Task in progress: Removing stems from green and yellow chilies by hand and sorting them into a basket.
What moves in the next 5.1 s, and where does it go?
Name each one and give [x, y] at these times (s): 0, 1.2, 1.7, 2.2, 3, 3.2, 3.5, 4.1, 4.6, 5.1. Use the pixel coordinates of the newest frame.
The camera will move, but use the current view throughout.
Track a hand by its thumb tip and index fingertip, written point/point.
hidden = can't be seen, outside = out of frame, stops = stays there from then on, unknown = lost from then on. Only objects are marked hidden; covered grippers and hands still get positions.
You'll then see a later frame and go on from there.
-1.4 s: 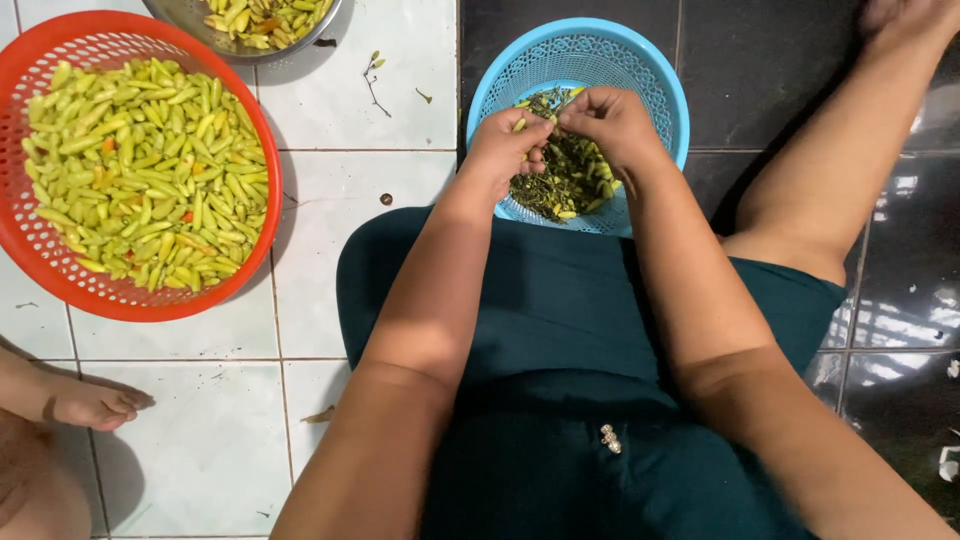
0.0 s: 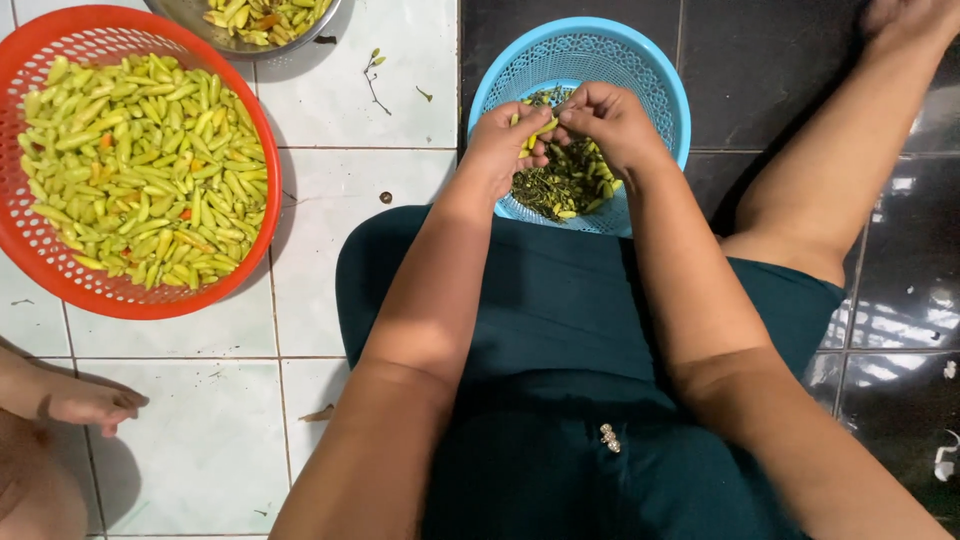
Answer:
handful of green chilies: [531, 138] [521, 127] [544, 140] [490, 138] hidden hidden hidden hidden hidden hidden
yellow-green chilies with stems: hidden hidden hidden hidden hidden hidden [592, 127] [577, 139] [573, 131] [566, 123]
left hand: [551, 109]/[542, 125] [540, 107]/[538, 110] [563, 133]/[562, 133] [505, 116]/[504, 121] [292, 108]/[248, 88] [430, 102]/[416, 74] [531, 108]/[569, 104] [569, 123]/[580, 114] [555, 116]/[567, 111] [576, 123]/[580, 118]
right hand: [559, 114]/[562, 118] [589, 106]/[590, 95] [570, 122]/[581, 125] [566, 142]/[577, 140] [592, 116]/[594, 102] [592, 104]/[594, 95] [597, 127]/[591, 113] [591, 148]/[597, 142] [585, 145]/[590, 140] [592, 132]/[588, 124]

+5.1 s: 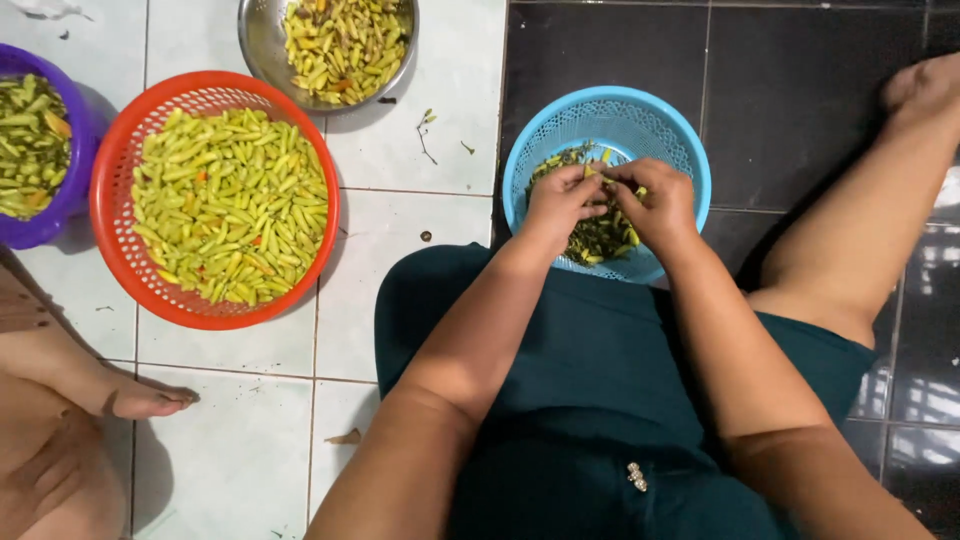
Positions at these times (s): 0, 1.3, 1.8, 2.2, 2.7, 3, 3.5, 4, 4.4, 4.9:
yellow-green chilies with stems: [591, 172] [583, 178] [604, 171] [604, 181] [573, 180] [574, 183] [573, 182] [568, 185] [316, 168] hidden
left hand: [600, 173]/[605, 169] [583, 155]/[591, 159] [595, 163]/[605, 170] [600, 172]/[601, 173] [571, 160]/[588, 152] [567, 157]/[582, 162] [561, 165]/[583, 166] [551, 166]/[563, 175] [293, 168]/[302, 160] [279, 166]/[261, 168]
right hand: [614, 181]/[611, 174] [587, 189]/[586, 195] [589, 187]/[600, 196] [591, 191]/[592, 200] [582, 187]/[582, 193] [581, 188]/[583, 196] [586, 187]/[592, 192] [588, 185]/[588, 193] [588, 200]/[587, 206] [618, 163]/[628, 161]

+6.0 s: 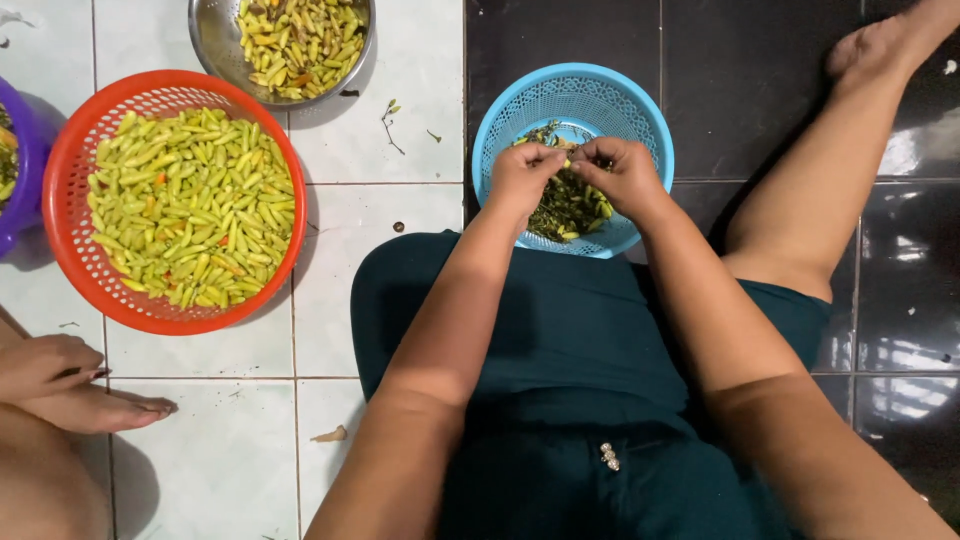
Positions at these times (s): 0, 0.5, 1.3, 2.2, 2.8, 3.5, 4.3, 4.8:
handful of green chilies: [566, 162] [544, 161] [514, 159] [556, 156] [535, 140] [535, 175] [538, 149] [549, 181]
long green chili: hidden hidden [550, 175] [550, 175] [550, 175] [554, 161] [542, 146] hidden
left hand: [560, 151]/[566, 154] [535, 147]/[540, 149] [508, 133]/[519, 130] [557, 151]/[559, 155] [526, 134]/[531, 136] [553, 147]/[555, 156] [536, 137]/[553, 132] [568, 157]/[565, 161]
right hand: [572, 167]/[576, 164] [597, 153]/[599, 131] [579, 169]/[580, 160] [568, 152]/[572, 161] [571, 174]/[567, 146] [571, 147]/[574, 152] [589, 174]/[596, 172] [579, 160]/[584, 156]

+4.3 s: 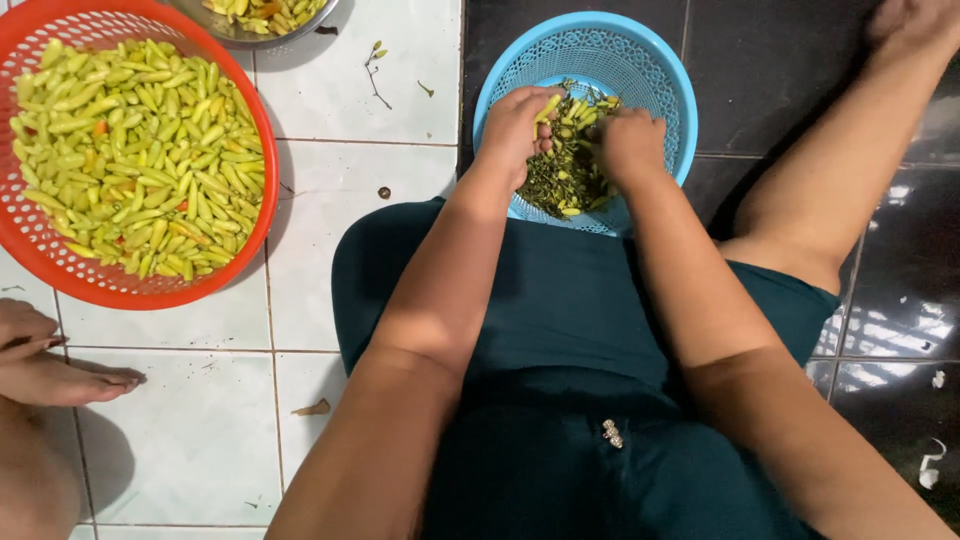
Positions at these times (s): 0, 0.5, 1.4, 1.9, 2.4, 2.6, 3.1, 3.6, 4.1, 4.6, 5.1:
handful of green chilies: [546, 111] [555, 149] [543, 123] [540, 113] [551, 138] [551, 137] [548, 126] [543, 111] [358, 2] [481, 121] [532, 137]
small yellow-green chili: hidden hidden hidden hidden [577, 120] [576, 117] [568, 112] [566, 103] hidden hidden hidden
left hand: [545, 97]/[564, 93] [579, 123]/[575, 127] [568, 119]/[568, 114] [540, 103]/[539, 96] [571, 102]/[566, 117] [568, 118]/[567, 115] [574, 117]/[565, 102] [573, 111]/[568, 99] outside [466, 83]/[487, 78] [556, 110]/[554, 111]
right hand: [597, 139]/[604, 137] [590, 127]/[597, 122] [584, 111]/[593, 124] [589, 105]/[574, 80] [594, 119]/[598, 117] [592, 117]/[591, 112] [583, 113]/[584, 110] [584, 107]/[591, 112] [579, 124]/[586, 137] [580, 114]/[578, 107] [581, 126]/[581, 116]

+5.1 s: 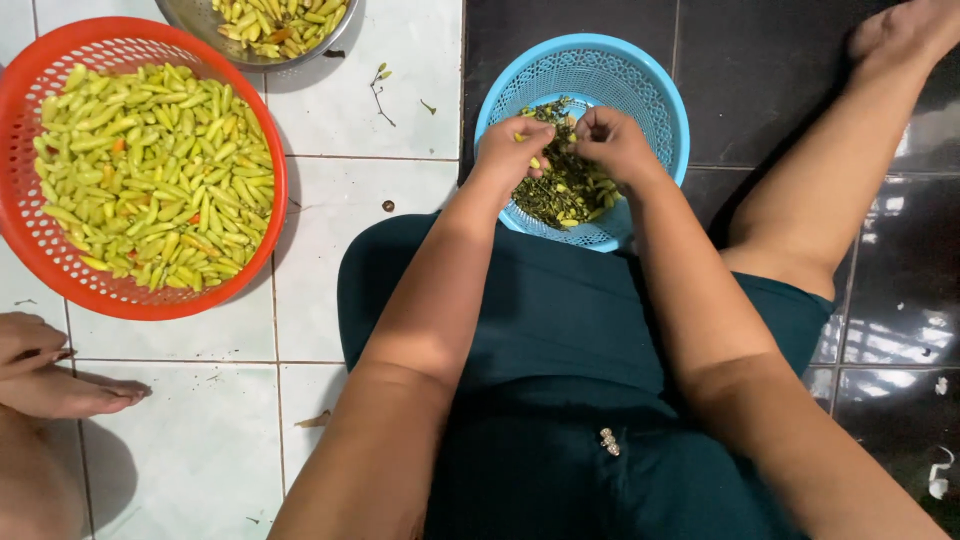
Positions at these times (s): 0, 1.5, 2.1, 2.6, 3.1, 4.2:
handful of green chilies: [530, 153] [491, 119] [516, 143] [517, 141] [504, 133] [523, 140]
left hand: [552, 127]/[550, 129] [485, 91]/[499, 96] [537, 127]/[536, 131] [536, 123]/[536, 131] [507, 109]/[515, 100] [551, 141]/[545, 137]
right hand: [577, 143]/[576, 134] [527, 142]/[528, 134] [558, 138]/[554, 122] [548, 119]/[557, 124] [522, 151]/[524, 141] [545, 149]/[555, 153]

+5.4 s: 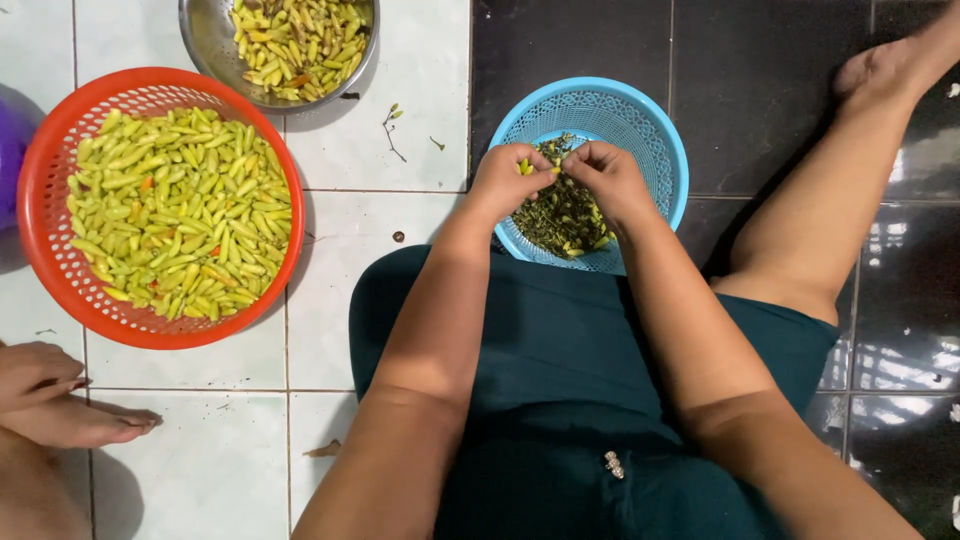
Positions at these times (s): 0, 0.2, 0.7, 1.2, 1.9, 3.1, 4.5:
left hand: [552, 174]/[549, 170] [545, 162]/[547, 165] [511, 143]/[519, 143] [531, 143]/[527, 151] [552, 171]/[550, 182] [494, 129]/[524, 146] [564, 166]/[562, 144]
right hand: [563, 159]/[566, 166] [563, 147]/[570, 158] [540, 155]/[542, 158] [553, 156]/[553, 150] [559, 155]/[568, 163] [557, 213]/[563, 211] [591, 172]/[593, 165]

